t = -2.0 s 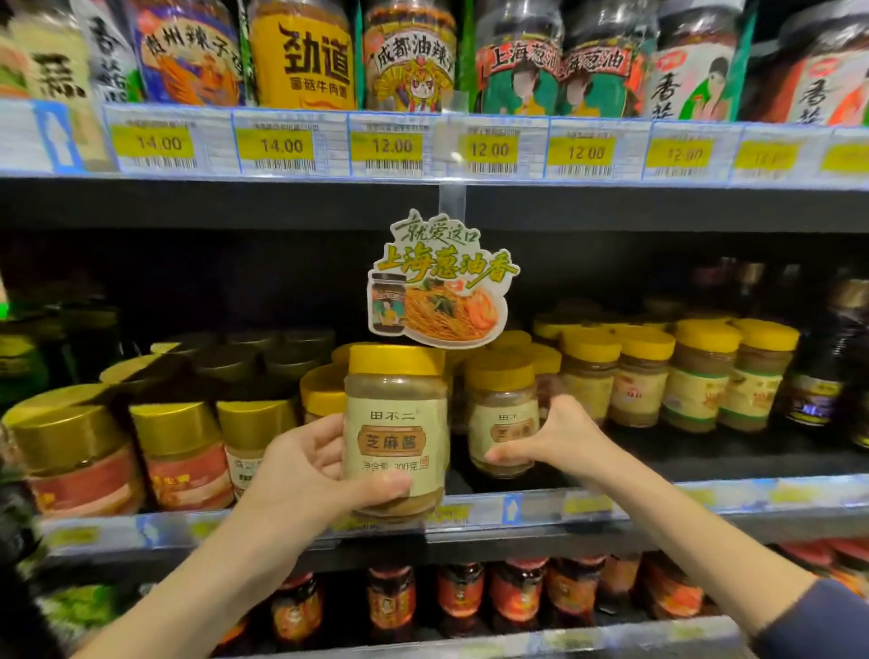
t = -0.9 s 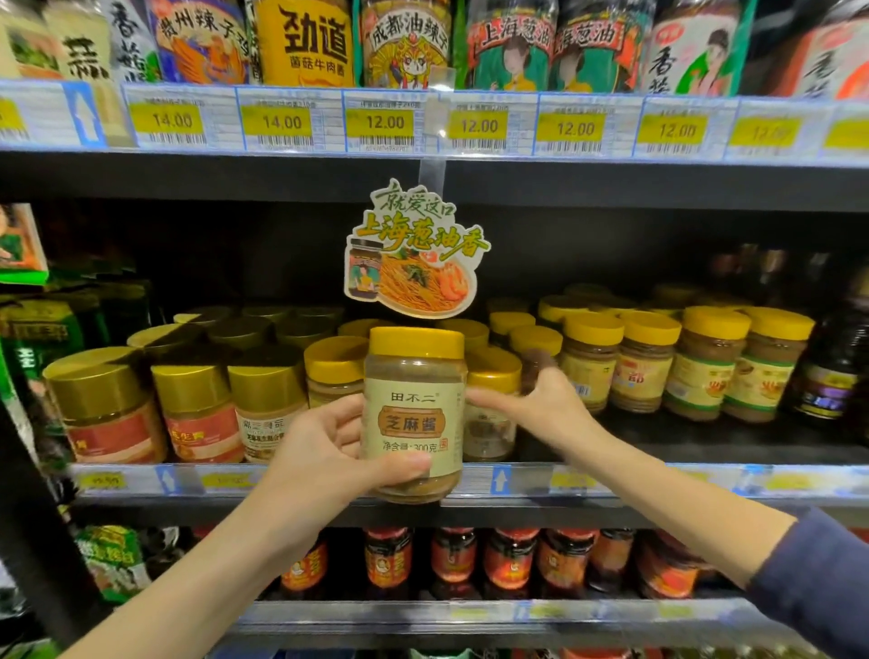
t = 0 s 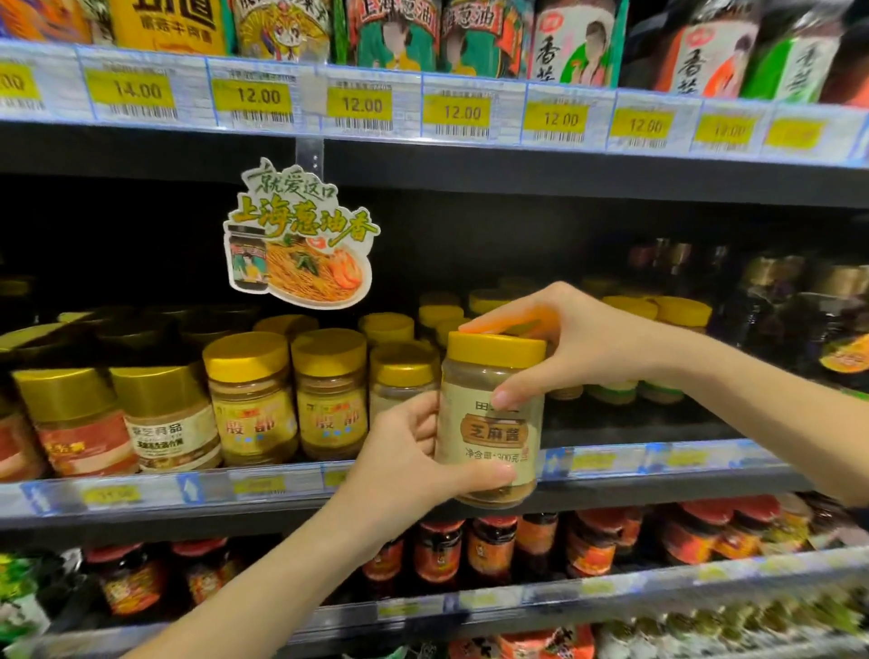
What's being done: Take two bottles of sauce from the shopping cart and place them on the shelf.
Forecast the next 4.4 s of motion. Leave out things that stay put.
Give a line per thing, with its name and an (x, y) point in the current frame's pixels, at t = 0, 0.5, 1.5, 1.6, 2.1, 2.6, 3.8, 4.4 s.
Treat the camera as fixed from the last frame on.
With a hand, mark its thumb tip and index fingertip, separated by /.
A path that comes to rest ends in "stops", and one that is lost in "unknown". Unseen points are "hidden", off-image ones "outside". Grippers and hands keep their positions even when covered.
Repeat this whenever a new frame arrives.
sesame paste jar with cream label and yellow lid: (490, 419) (508, 345) (481, 393) (480, 393) (472, 399) (396, 446) hidden hidden
left hand: (512, 483)/(490, 402) (456, 496)/(438, 407) (402, 529)/(403, 431) (399, 529)/(401, 432) (356, 532)/(376, 441) outside unknown
right hand: (485, 400)/(451, 334) (516, 333)/(475, 273) (476, 401)/(451, 338) (475, 403)/(449, 339) (468, 410)/(452, 335) outside/(80, 573) unknown

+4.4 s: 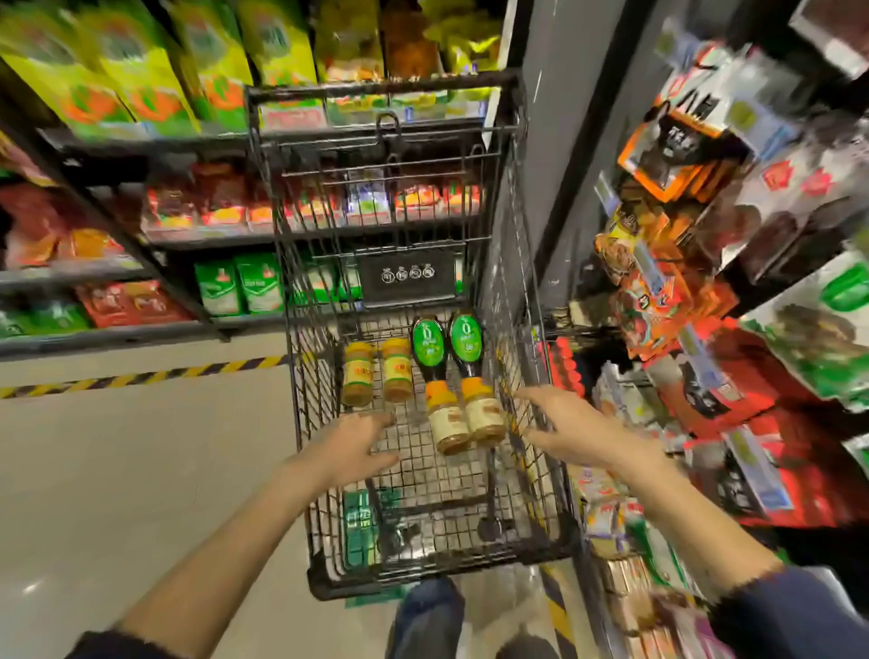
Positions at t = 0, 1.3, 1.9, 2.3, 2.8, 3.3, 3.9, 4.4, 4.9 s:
sesame paste jar with cream label and yellow lid: (482, 412) (482, 408) (481, 411) (472, 413) (449, 374) (517, 296) outside hidden hidden
sesame paste jar with cream label and yellow lid: (447, 420) (446, 419) (413, 381) (404, 381) (397, 357) (434, 287) outside hidden hidden
left hand: (405, 452)/(393, 416) (465, 423)/(440, 437) (430, 401)/(420, 393) (419, 391)/(413, 396) (413, 375)/(403, 368) (454, 329)/(438, 290) outside unknown
right hand: (522, 430)/(512, 397) (479, 423)/(487, 413) (472, 423)/(482, 419) (454, 423)/(473, 422) (441, 391)/(448, 380) (509, 337)/(514, 295) outside unknown

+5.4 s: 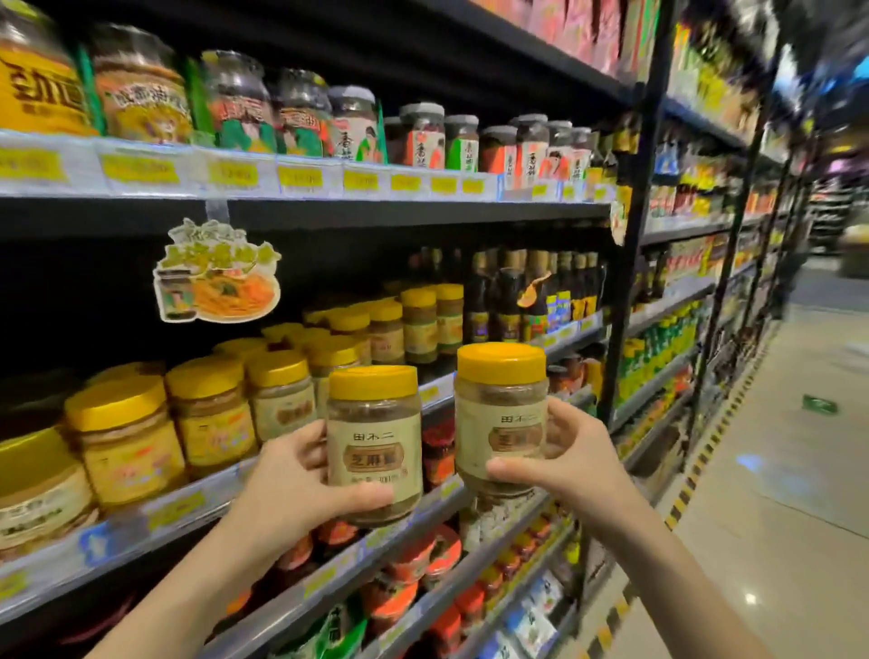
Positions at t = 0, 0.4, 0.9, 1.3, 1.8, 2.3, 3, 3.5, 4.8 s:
sesame paste jar with cream label and yellow lid: (501, 417) (473, 351) (416, 339) (372, 359) (366, 374) (366, 373) (355, 370) stops
sesame paste jar with cream label and yellow lid: (375, 443) (389, 362) (383, 340) (390, 347) (372, 361) (384, 370) (450, 337) (461, 308) (422, 348)
left hand: (395, 500)/(374, 428) (409, 399)/(386, 353) (410, 369)/(376, 335) (435, 370)/(376, 349) (412, 387)/(360, 357) (427, 389)/(368, 368) (472, 362)/(436, 335) (469, 349)/(435, 312) (414, 447)/(396, 388)
right hand: (486, 469)/(497, 403) (465, 375)/(474, 335) (435, 350)/(423, 320) (397, 374)/(386, 352) (388, 393)/(375, 371) (383, 389)/(371, 372) (461, 327)/(413, 302) (475, 298)/(420, 274) (430, 357)/(393, 319)

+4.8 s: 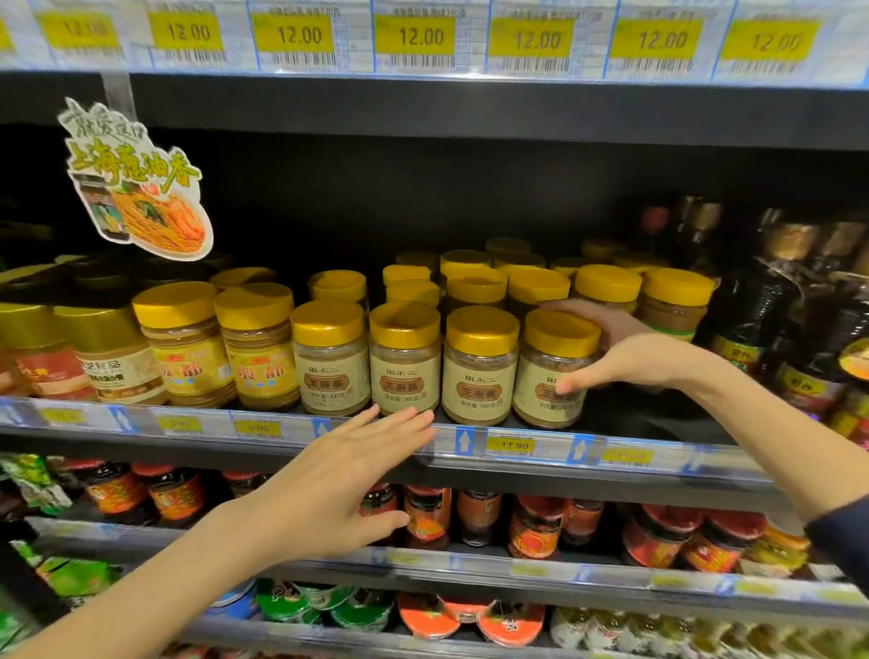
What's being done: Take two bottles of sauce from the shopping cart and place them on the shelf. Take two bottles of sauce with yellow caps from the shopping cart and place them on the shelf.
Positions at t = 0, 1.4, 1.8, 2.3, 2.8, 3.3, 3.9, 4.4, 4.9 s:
right hand: (555, 388)/(532, 305) outside outside unknown

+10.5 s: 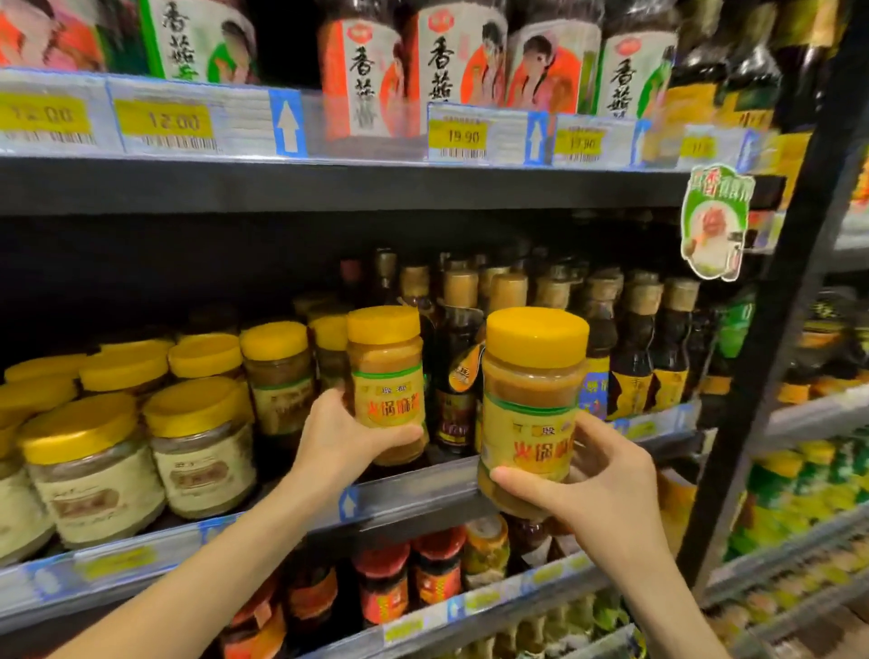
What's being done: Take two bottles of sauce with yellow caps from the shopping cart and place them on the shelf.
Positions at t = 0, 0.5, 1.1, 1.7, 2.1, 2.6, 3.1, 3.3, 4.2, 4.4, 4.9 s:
hotpot sauce jar with yellow-green label and yellow lid: (387, 385) (399, 400) (398, 397) (401, 395) (402, 393) (402, 393) (402, 393) (402, 393) (402, 393) (402, 393) hidden
hotpot sauce jar with yellow-green label and yellow lid: (531, 410) (517, 419) (501, 419) (379, 427) (350, 422) (314, 395) (321, 414) (324, 413) (318, 411) (318, 411) hidden
left hand: (431, 432)/(383, 390) (433, 451)/(389, 420) (431, 445)/(390, 407) (426, 414)/(378, 335) (387, 400)/(350, 338) (339, 371)/(296, 294) (344, 405)/(305, 332) (343, 407)/(308, 331) (44, 629)/(96, 511) outside unknown
right hand: (496, 492)/(520, 418) (487, 500)/(511, 424) (474, 498)/(491, 424) (335, 503)/(375, 430) (301, 496)/(353, 429) (358, 517)/(381, 447) (382, 532)/(390, 470) (384, 529)/(390, 469) (398, 538)/(402, 463) (354, 585)/(368, 488) unknown

